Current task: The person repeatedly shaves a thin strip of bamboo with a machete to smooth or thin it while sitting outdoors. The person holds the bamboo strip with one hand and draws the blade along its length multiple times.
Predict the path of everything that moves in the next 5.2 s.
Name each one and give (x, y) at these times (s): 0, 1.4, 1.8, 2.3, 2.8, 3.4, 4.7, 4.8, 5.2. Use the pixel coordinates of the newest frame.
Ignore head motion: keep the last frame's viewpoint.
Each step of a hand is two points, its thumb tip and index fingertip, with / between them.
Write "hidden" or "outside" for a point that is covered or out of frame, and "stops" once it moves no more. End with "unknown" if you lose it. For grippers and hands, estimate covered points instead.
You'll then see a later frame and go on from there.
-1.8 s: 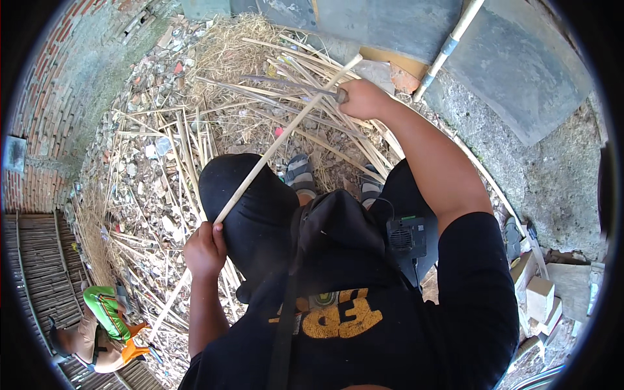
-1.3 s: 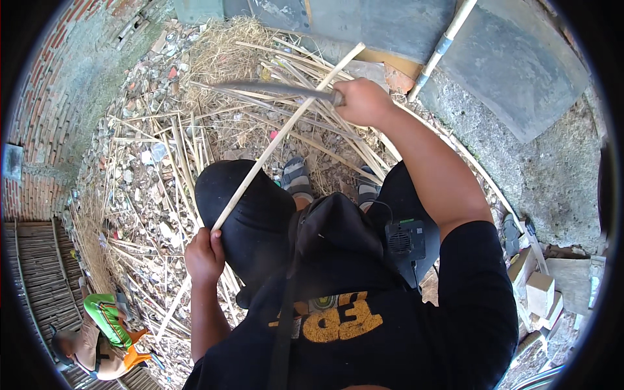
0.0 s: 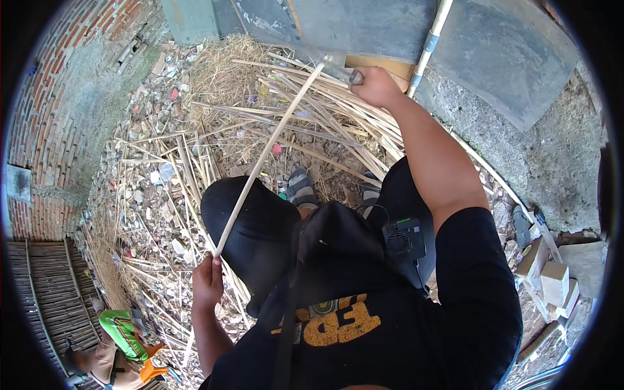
machete with dark curved blade: (327, 62) (260, 126) (263, 138) (257, 141) (263, 118) (298, 87) (266, 124) (261, 128) (256, 133)
left hand: (217, 258)/(217, 271) (223, 246)/(224, 260) (224, 248)/(225, 260) (225, 244)/(225, 258) (225, 246)/(224, 259) (225, 247)/(223, 259) (224, 251)/(228, 261) stops
right hand: (354, 90)/(351, 81) (312, 136)/(312, 124) (315, 142)/(314, 131) (308, 142)/(308, 135) (312, 132)/(311, 124) (332, 109)/(333, 103) (318, 134)/(317, 123) (315, 138)/(312, 127) (309, 140)/(306, 128)

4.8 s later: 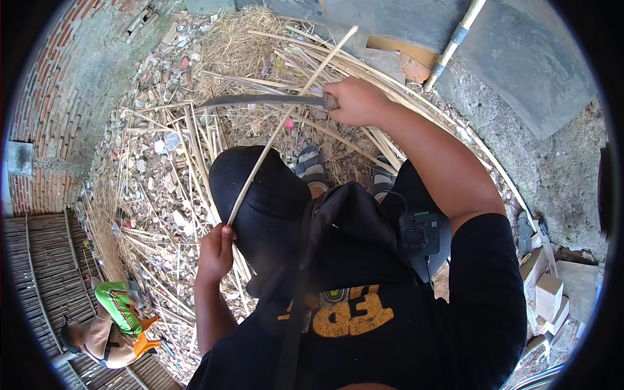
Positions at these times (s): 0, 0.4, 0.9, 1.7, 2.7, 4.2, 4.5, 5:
machete with dark curved blade: (278, 98) (272, 104) (272, 111) (292, 84) (305, 68) (303, 83) (305, 72) (285, 90)
left hand: (227, 226)/(231, 239) (229, 224)/(230, 238) (235, 223)/(229, 236) (234, 224)/(230, 236) (233, 224)/(229, 235) (230, 229)/(224, 234) (218, 253)/(209, 247) (230, 245)/(229, 254)
right hand: (334, 115)/(332, 104) (328, 116)/(325, 104) (330, 116)/(329, 108) (341, 101)/(341, 94) (346, 95)/(344, 88) (347, 96)/(351, 85) (346, 90)/(347, 73) (331, 106)/(333, 91)

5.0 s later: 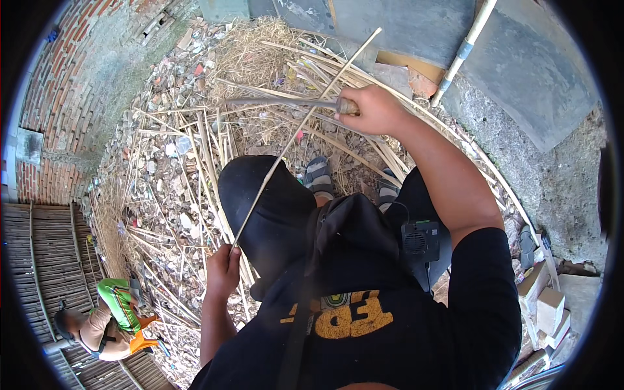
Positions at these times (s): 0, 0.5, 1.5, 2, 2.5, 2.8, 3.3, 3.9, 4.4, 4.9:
machete with dark curved blade: (297, 101) (288, 121) (288, 115) (284, 120) (281, 135) (288, 112) (289, 131) (295, 112) (301, 97) (293, 118)
long thin bamboo strip: (272, 170) (270, 165) (271, 163) (269, 166) (273, 168) (269, 165) (278, 172) (275, 171) (275, 177) (282, 162)
left hand: (237, 247)/(235, 256) (241, 240)/(242, 253) (242, 232)/(241, 247) (243, 237)/(240, 249) (243, 237)/(239, 250) (242, 236)/(238, 249) (244, 237)/(238, 248) (246, 242)/(241, 252) (215, 269)/(211, 268) (239, 238)/(239, 249)
right hand: (341, 119)/(343, 104) (341, 128)/(339, 113) (340, 124)/(338, 114) (338, 125)/(335, 116) (338, 130)/(333, 122) (342, 122)/(338, 109) (344, 127)/(340, 118) (349, 119)/(347, 109) (354, 111)/(351, 99) (350, 123)/(344, 111)

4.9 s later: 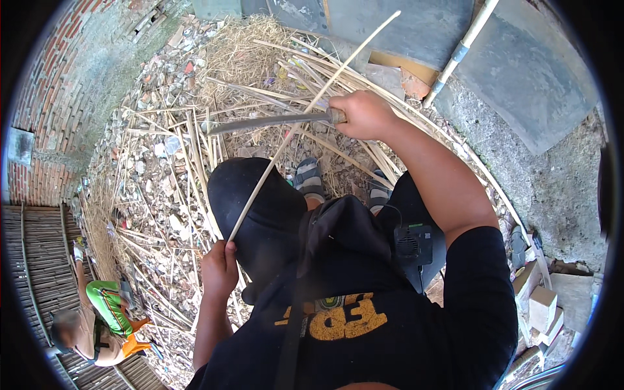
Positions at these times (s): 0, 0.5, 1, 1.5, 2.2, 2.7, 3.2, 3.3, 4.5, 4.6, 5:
machete with dark curved blade: (284, 119) (286, 117) (286, 113) (277, 126) (294, 90) (270, 140) (274, 143) (275, 150) (290, 105) (273, 139) (274, 141)
right hand: (342, 125)/(337, 112) (339, 127)/(331, 117) (340, 119)/(335, 110) (332, 123)/(326, 116) (344, 108)/(340, 98) (327, 128)/(323, 119) (331, 130)/(328, 120) (333, 133)/(329, 123) (342, 117)/(337, 109) (328, 139)/(325, 129) (332, 138)/(323, 124)

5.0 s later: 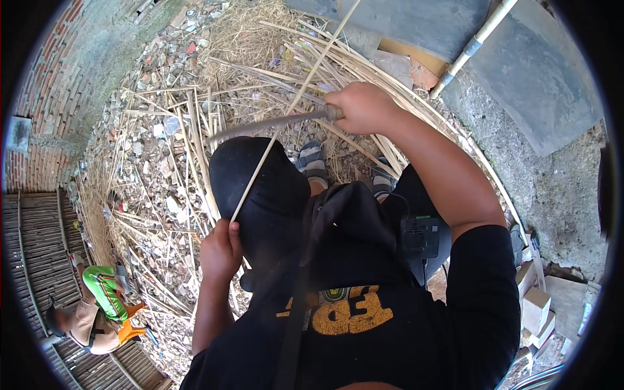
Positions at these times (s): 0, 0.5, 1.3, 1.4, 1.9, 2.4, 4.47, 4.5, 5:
machete with dark curved blade: (281, 121) (282, 118) (273, 125) (282, 114) (279, 119) (285, 96) (294, 92) (289, 101) (291, 91)
left hand: (234, 223)/(229, 233) (229, 228)/(225, 237) (231, 226)/(226, 233) (232, 224)/(227, 232) (230, 229)/(227, 236) (230, 226)/(225, 232) (220, 235)/(215, 241) (219, 235)/(214, 241) (220, 230)/(216, 235)
right hand: (342, 120)/(332, 105) (338, 128)/(335, 116) (334, 125)/(329, 111) (337, 118)/(335, 105) (338, 117)/(333, 104) (343, 108)/(335, 93) (349, 108)/(342, 94) stops

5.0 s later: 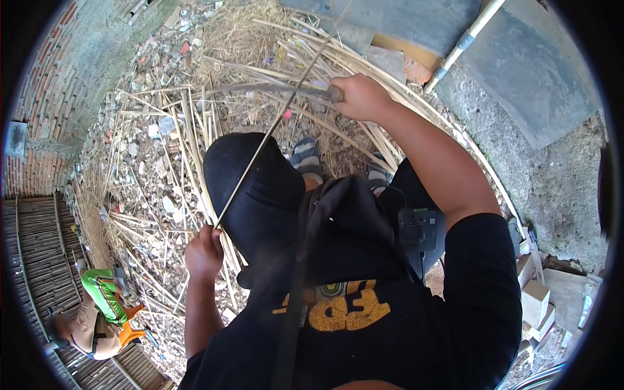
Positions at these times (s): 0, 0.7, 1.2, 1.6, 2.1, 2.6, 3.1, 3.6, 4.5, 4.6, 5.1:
machete with dark curved blade: (284, 89) (279, 100) (274, 109) (278, 99) (279, 106) (279, 84) (278, 96) (272, 105) (267, 93) (263, 118) (277, 69)
long thin bamboo strip: (258, 151) (266, 149) (257, 145) (265, 142) (263, 140) (260, 137) (268, 148) (266, 144) (257, 143) (259, 143) (263, 139)
left hand: (216, 229)/(212, 234) (208, 222)/(210, 221) (220, 226)/(225, 243) (222, 218)/(222, 229) (221, 212)/(219, 224) (223, 212)/(224, 224) (225, 225)/(223, 240) (228, 223)/(229, 237) stops
right hand: (342, 106)/(336, 94) (342, 106)/(334, 92) (333, 112)/(328, 100) (335, 107)/(331, 95) (337, 111)/(332, 99) (335, 104)/(329, 89) (338, 105)/(333, 92) (330, 107)/(326, 95) (325, 103)/(322, 90) (323, 116)/(319, 103) (333, 95)/(327, 81)

